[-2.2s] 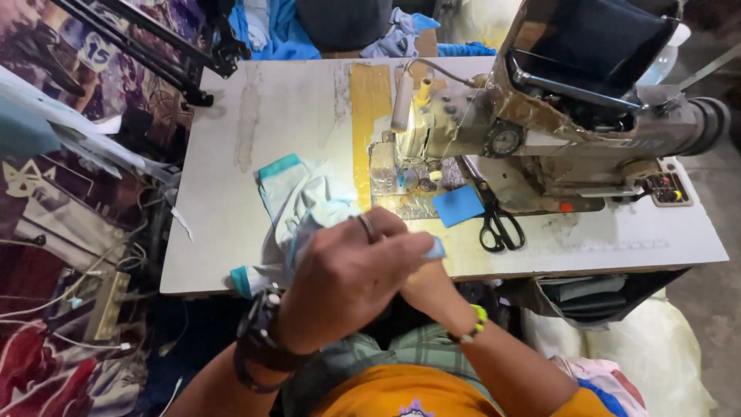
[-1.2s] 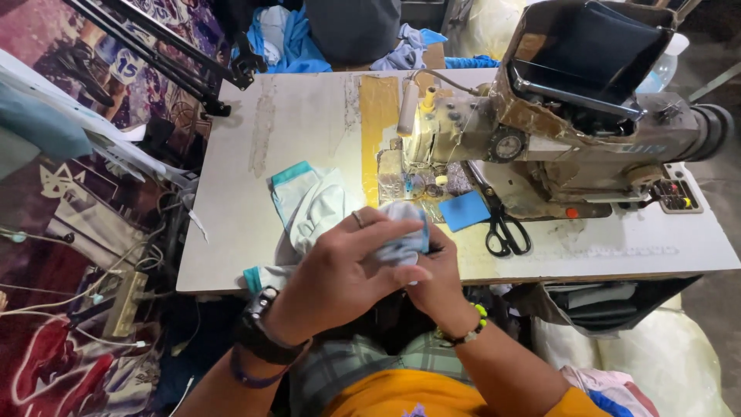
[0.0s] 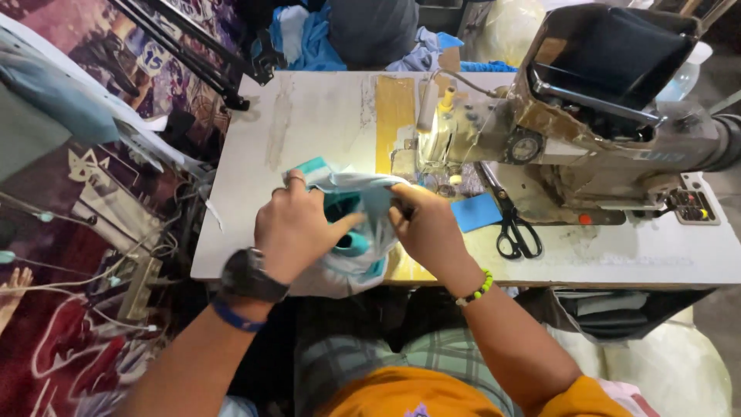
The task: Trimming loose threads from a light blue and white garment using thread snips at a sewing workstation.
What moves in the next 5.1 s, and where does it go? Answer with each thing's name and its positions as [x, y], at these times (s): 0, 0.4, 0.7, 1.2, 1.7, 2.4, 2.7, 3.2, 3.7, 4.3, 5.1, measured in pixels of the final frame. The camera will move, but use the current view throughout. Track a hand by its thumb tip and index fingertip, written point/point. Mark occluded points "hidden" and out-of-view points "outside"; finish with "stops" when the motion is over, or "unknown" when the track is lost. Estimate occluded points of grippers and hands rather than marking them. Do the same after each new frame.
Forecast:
white and light blue garment with teal trim: [353, 226] [341, 226] [325, 185] [321, 190] [341, 221] [353, 222] [358, 225] [359, 229] [342, 216] stops
blue thread snips: hidden hidden hidden hidden hidden [459, 217] [465, 239] [451, 241] [456, 238] [435, 245] [434, 253]
left hand: [334, 214]/[308, 208] [306, 181]/[291, 190] [269, 124]/[262, 124] [300, 191]/[273, 177] [350, 181]/[342, 181] [316, 188]/[328, 183] [318, 192]/[325, 196] [339, 212]/[341, 203] [397, 236]/[399, 242] [394, 241]/[394, 246] [391, 240]/[396, 244]
right hand: [392, 212]/[387, 194] [407, 202]/[409, 206] [380, 174]/[367, 165] [374, 174]/[369, 180] [374, 245]/[390, 262] [431, 220]/[429, 221] [434, 232]/[432, 236] [422, 240]/[417, 227] [419, 237]/[418, 229] [403, 240]/[403, 245] [407, 240]/[406, 242]

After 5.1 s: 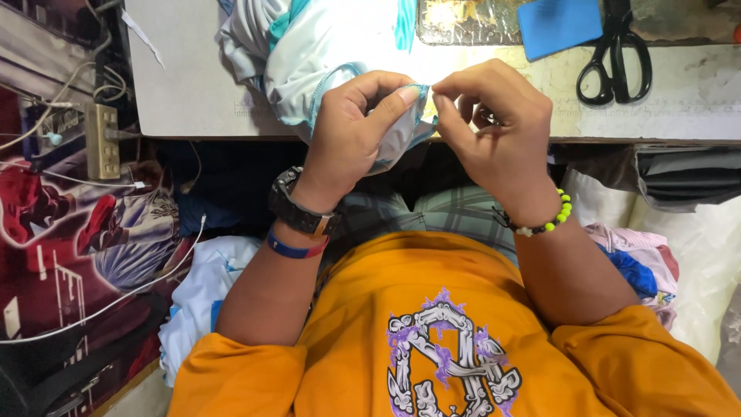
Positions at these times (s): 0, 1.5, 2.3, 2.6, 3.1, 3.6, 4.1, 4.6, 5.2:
blue thread snips: [484, 115] [443, 104] [445, 102] [446, 100] [448, 99] [447, 97] [452, 106] [441, 116] [441, 116]
left hand: [410, 91]/[419, 96] [407, 83]/[415, 87] [414, 88]/[414, 87] [418, 90]/[418, 88] [417, 90]/[417, 86] [415, 90]/[415, 81] [407, 83]/[404, 95] stops
right hand: [439, 91]/[436, 96] [422, 106]/[431, 106] [424, 102]/[431, 101] [428, 101]/[435, 100] [427, 100]/[436, 100] [426, 99]/[436, 95] [443, 96]/[448, 96] [427, 106]/[433, 111] [426, 105]/[435, 113]

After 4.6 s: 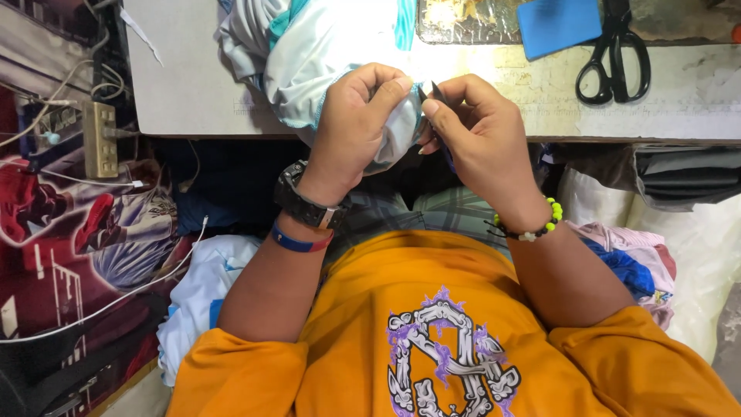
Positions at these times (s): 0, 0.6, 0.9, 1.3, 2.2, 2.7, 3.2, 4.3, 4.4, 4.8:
blue thread snips: [441, 116] [442, 115] [444, 114] [445, 109] [450, 112] [450, 103] [465, 81] [514, 68] stops
left hand: [406, 79]/[408, 96] [408, 80]/[409, 98] [408, 81]/[411, 95] [416, 93]/[413, 89] [420, 92]/[420, 93] [421, 97]/[419, 93] [418, 92]/[416, 94] [422, 87]/[419, 108] [430, 85]/[424, 105] [438, 88]/[432, 101]
right hand: [427, 105]/[433, 110] [426, 104]/[435, 112] [427, 103]/[434, 109] [431, 95]/[436, 100] [435, 100]/[440, 105] [435, 97]/[443, 101] [457, 75]/[458, 77] [441, 85]/[446, 94] [445, 83]/[449, 94] [453, 85]/[459, 95]

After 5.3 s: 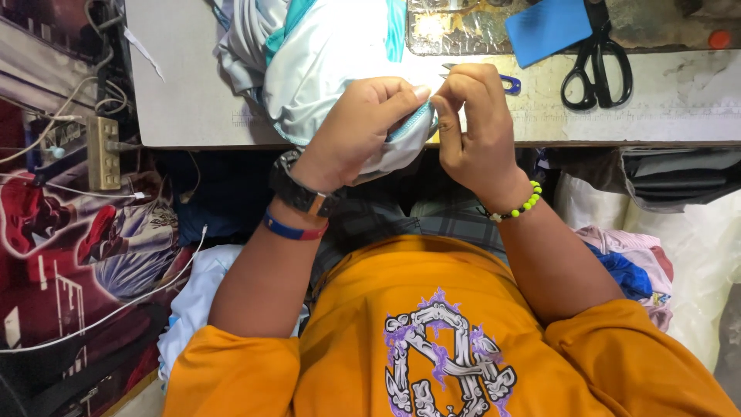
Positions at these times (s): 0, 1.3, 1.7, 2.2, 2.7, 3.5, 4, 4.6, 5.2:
white and light blue garment with teal trim: [320, 67] [323, 65] [322, 63] [323, 62] [323, 61] [323, 64] [317, 50] [322, 46] [327, 46]
left hand: [427, 87]/[404, 120] [434, 95]/[427, 112] [425, 106]/[423, 109] [430, 118]/[416, 118] [426, 114]/[416, 116] [413, 117]/[411, 117] [418, 124]/[413, 131] [420, 120]/[408, 125] [415, 128]/[384, 133]
right hand: [441, 96]/[444, 99] [448, 100]/[454, 106] [471, 75]/[471, 83] [461, 84]/[466, 92] [502, 60]/[503, 65] [543, 44]/[541, 53] [550, 47]/[538, 56] [513, 68]/[508, 73] [447, 99]/[453, 102]

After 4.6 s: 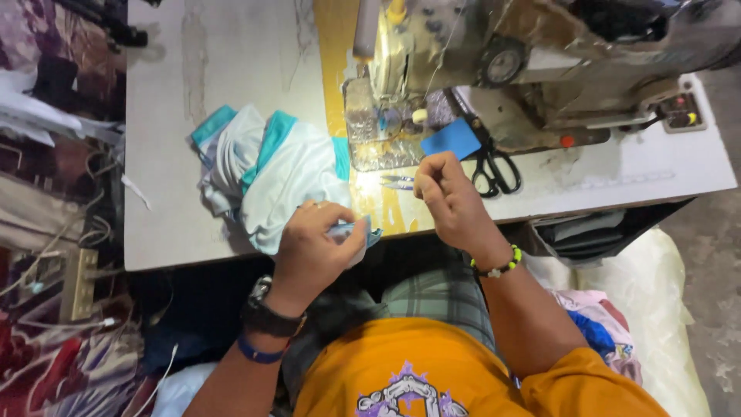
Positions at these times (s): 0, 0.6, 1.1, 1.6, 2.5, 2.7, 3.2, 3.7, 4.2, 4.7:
left hand: [363, 221]/[355, 226] [359, 227]/[337, 234] [356, 227]/[352, 218] [360, 228]/[358, 221] [361, 217]/[356, 221] [346, 213]/[339, 214] [352, 212]/[343, 220] [343, 218]/[337, 220] [346, 227]/[331, 235] [351, 222]/[332, 232]
right hand: [423, 179]/[421, 182] [382, 203]/[388, 205] [388, 208]/[407, 215] [392, 206]/[412, 215] [390, 203]/[425, 216] [389, 199]/[430, 207] [387, 195]/[427, 210] [398, 189]/[438, 207] [400, 192]/[444, 203] [394, 198]/[435, 215]

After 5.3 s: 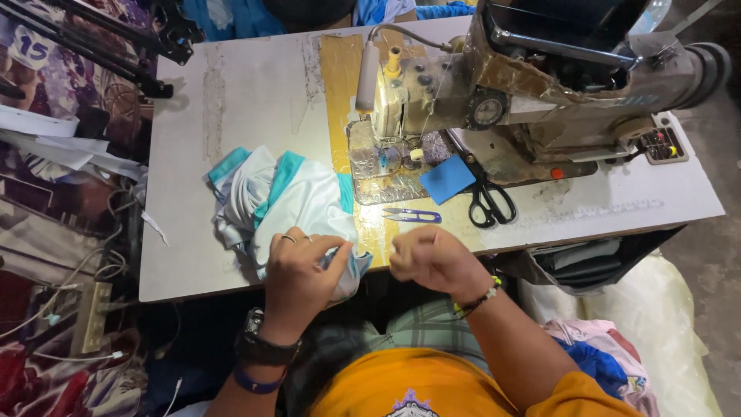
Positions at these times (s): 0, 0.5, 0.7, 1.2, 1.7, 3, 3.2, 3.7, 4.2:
left hand: [351, 246]/[345, 249] [344, 249]/[333, 243] [357, 246]/[345, 246] [348, 248]/[341, 250] [340, 247]/[332, 249] [338, 249]/[328, 252] [348, 253]/[352, 244] [366, 247]/[362, 251] [360, 249]/[353, 247]
right hand: [404, 247]/[408, 259] [377, 235]/[400, 239] [377, 232]/[408, 242] [383, 228]/[419, 243] [388, 225]/[426, 239] [392, 222]/[427, 242] [391, 226]/[428, 245] [390, 231]/[427, 247] [418, 217]/[410, 214]

